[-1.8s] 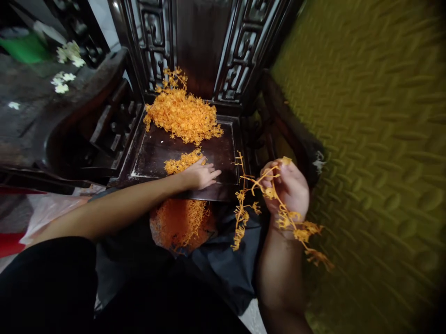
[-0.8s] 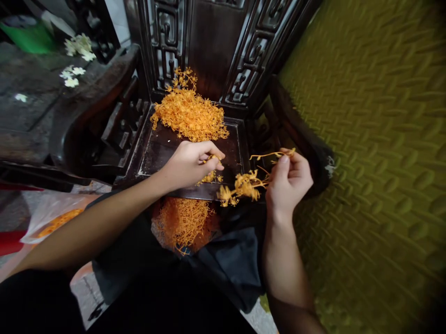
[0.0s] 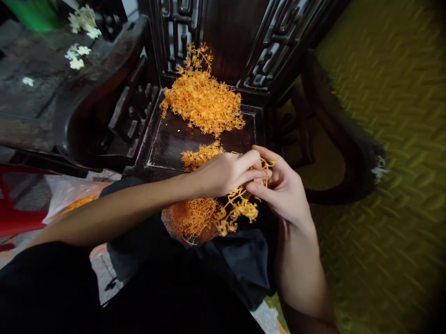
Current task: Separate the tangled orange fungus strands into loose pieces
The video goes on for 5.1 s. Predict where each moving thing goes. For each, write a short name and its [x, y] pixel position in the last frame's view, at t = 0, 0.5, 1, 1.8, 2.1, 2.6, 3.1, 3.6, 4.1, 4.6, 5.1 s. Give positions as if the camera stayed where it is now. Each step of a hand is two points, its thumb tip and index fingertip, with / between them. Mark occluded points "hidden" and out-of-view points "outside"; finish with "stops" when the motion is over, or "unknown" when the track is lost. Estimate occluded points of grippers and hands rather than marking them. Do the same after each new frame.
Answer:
orange branching fungus sprig: [240, 197] [242, 196] [275, 203] [250, 172] [252, 174] [263, 173] [257, 174] [272, 172] [295, 175] [314, 170] [317, 171]
left hand: [262, 174]/[259, 175] [246, 171]/[246, 175] [200, 106]/[209, 122] [251, 177]/[231, 165] [223, 156]/[217, 157] [214, 161]/[220, 155] [235, 144]/[235, 144] [216, 161]/[211, 145] [234, 155]/[235, 161] [230, 162]/[231, 155] [261, 178]/[261, 173]
right hand: [246, 188]/[253, 149] [246, 187]/[245, 161] [289, 179]/[291, 151] [257, 161]/[271, 141] [274, 160]/[290, 144] [290, 164]/[312, 144] [279, 164]/[298, 142] [308, 156]/[324, 145] [369, 165]/[400, 157] [395, 172]/[441, 167] [350, 195]/[390, 179]

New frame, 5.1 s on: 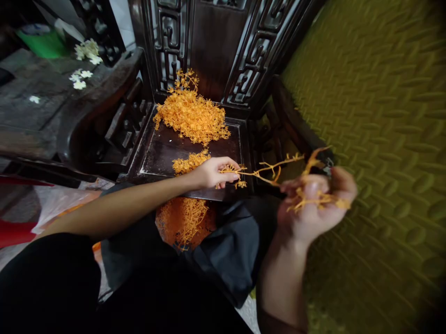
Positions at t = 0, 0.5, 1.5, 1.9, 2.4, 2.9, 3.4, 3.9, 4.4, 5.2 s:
orange branching fungus sprig: [279, 171] [232, 195] [219, 164] [218, 165] [233, 166] [226, 176] [227, 175] [234, 168] [231, 179] [195, 225]
left hand: [239, 179]/[240, 175] [231, 192]/[230, 192] [226, 164]/[228, 156] [229, 163]/[223, 166] [208, 154]/[206, 149] unknown

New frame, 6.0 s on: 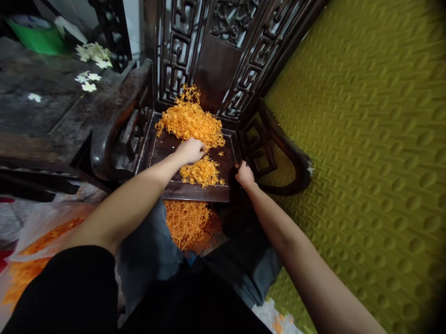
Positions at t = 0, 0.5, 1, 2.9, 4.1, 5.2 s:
orange branching fungus sprig: [190, 95] [190, 95] [190, 95] hidden [316, 329] hidden
left hand: [203, 154]/[203, 154] [194, 159]/[193, 157] [195, 162]/[195, 159] [194, 147]/[192, 144] [346, 332]/[342, 277] unknown
right hand: [238, 174]/[241, 164] [225, 164]/[224, 161] [214, 161]/[207, 160] unknown

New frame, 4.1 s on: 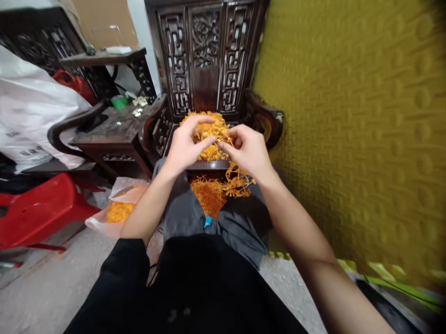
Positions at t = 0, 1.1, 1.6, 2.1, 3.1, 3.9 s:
orange branching fungus sprig: [229, 162] hidden [218, 108] [210, 112] [237, 85] [222, 128]

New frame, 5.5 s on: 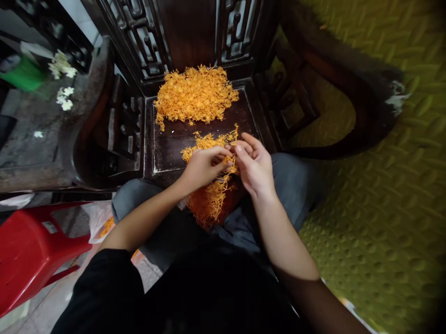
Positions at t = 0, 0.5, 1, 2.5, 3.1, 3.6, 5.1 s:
orange branching fungus sprig: [229, 164] [226, 163] [232, 163] [235, 163] [256, 183] [252, 176] [245, 183]
left hand: [231, 163]/[233, 159] [230, 156]/[225, 159] [213, 148]/[214, 146] [225, 165]/[225, 160] [189, 129]/[187, 126] [251, 193]/[250, 162] [239, 180]/[229, 177]
right hand: [236, 145]/[241, 136] [229, 147]/[232, 150] [240, 145]/[244, 147] [249, 155]/[248, 157] [267, 156]/[273, 160] [242, 161]/[249, 163] [230, 188]/[230, 192]

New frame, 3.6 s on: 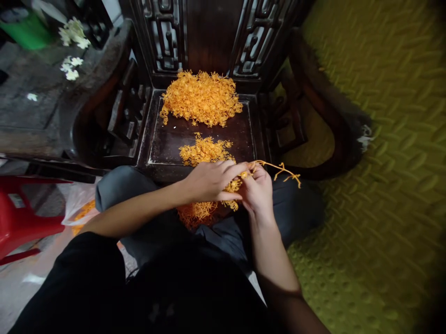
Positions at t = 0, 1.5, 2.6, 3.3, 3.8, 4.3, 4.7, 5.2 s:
orange branching fungus sprig: [244, 181] [236, 186] [232, 185] [242, 171] [240, 172] [243, 179] [236, 175] [234, 184]
left hand: [239, 196]/[244, 167] [231, 182]/[222, 178] [223, 153]/[221, 157] [241, 170]/[233, 163] [212, 141]/[218, 147] [173, 96]/[179, 118] [225, 146]/[215, 150] [203, 128]/[195, 137]
right hand: [238, 165]/[242, 169] [222, 188]/[221, 192] [230, 178]/[228, 183] [236, 168]/[235, 176] [240, 174]/[236, 177] [235, 174]/[236, 182] [228, 173]/[230, 182] [225, 181]/[227, 188]

